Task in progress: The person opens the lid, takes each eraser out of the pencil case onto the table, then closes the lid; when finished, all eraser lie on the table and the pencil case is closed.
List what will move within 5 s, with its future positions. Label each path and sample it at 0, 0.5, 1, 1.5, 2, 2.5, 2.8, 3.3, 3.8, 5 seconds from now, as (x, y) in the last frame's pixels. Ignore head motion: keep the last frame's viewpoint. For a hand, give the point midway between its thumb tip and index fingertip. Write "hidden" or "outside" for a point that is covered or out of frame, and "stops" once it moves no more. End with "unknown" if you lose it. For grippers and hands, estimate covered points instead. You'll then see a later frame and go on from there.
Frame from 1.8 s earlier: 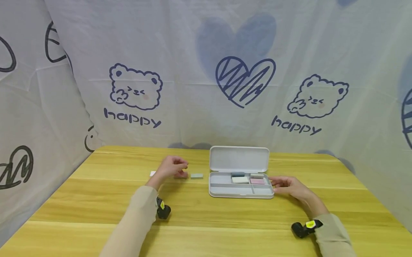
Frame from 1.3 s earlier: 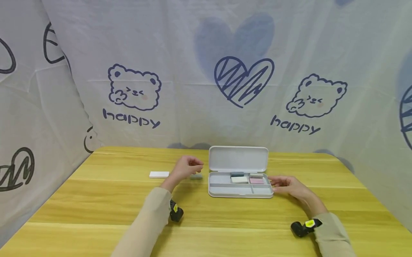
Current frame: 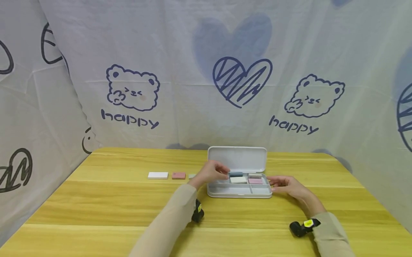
white eraser: (238, 180) (238, 180) (238, 180) (239, 179) (238, 180) (238, 178) (235, 176) (226, 174) (213, 171) (196, 182)
left hand: (227, 173) (229, 177) (230, 179) (229, 179) (230, 178) (230, 176) (228, 173) (218, 171) (206, 168) (190, 179)

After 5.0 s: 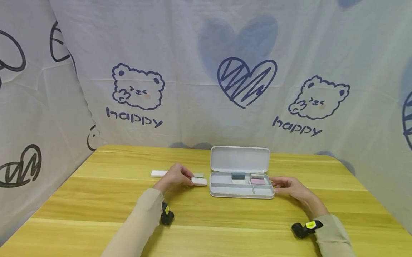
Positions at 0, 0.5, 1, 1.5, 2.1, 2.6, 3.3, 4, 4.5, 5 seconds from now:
left hand: (193, 178) (191, 179) (191, 177) (200, 171) (214, 170) (225, 168) (230, 168) (231, 173) (231, 172) (233, 170)

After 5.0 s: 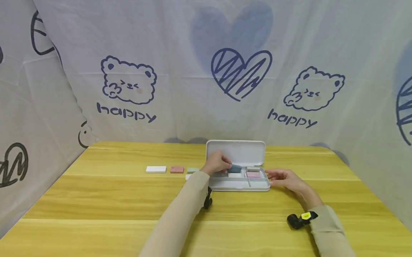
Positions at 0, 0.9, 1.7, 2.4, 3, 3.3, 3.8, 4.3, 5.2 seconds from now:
dark blue eraser: (235, 168) (232, 165) (221, 166) (209, 169) (194, 169) (186, 169) (177, 172) (175, 176) (175, 176)
left hand: (228, 164) (226, 160) (215, 161) (203, 164) (189, 163) (181, 164) (172, 166) (171, 170) (170, 169)

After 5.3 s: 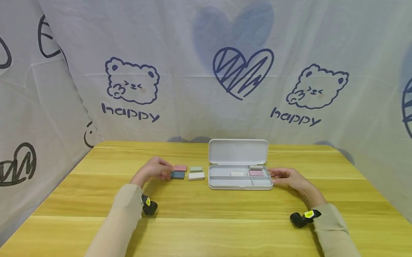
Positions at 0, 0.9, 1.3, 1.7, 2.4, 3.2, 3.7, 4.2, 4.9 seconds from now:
left hand: (173, 167) (191, 161) (204, 161) (216, 162) (229, 163) (232, 167) stops

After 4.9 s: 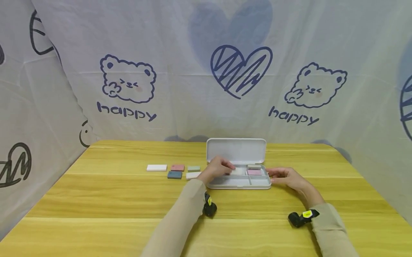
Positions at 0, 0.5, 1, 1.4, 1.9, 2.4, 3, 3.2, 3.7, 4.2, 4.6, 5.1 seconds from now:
white eraser: (236, 171) (232, 168) (222, 165) (211, 162) (188, 159) (170, 161) (158, 170) (158, 172) stops
left hand: (230, 169) (226, 162) (217, 160) (205, 156) (184, 155) (166, 156) (154, 164) (154, 166) (152, 168) (151, 165) (158, 162) (174, 158)

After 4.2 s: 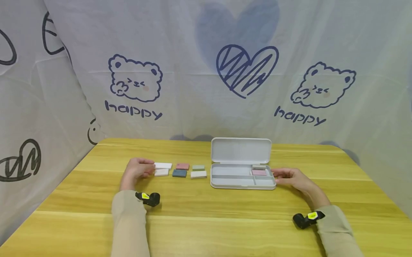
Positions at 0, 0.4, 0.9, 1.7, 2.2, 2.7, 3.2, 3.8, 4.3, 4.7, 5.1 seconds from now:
left hand: (157, 163) (164, 160) (179, 157) (204, 155) (219, 157) (232, 161) (244, 165) (249, 167) (250, 168) stops

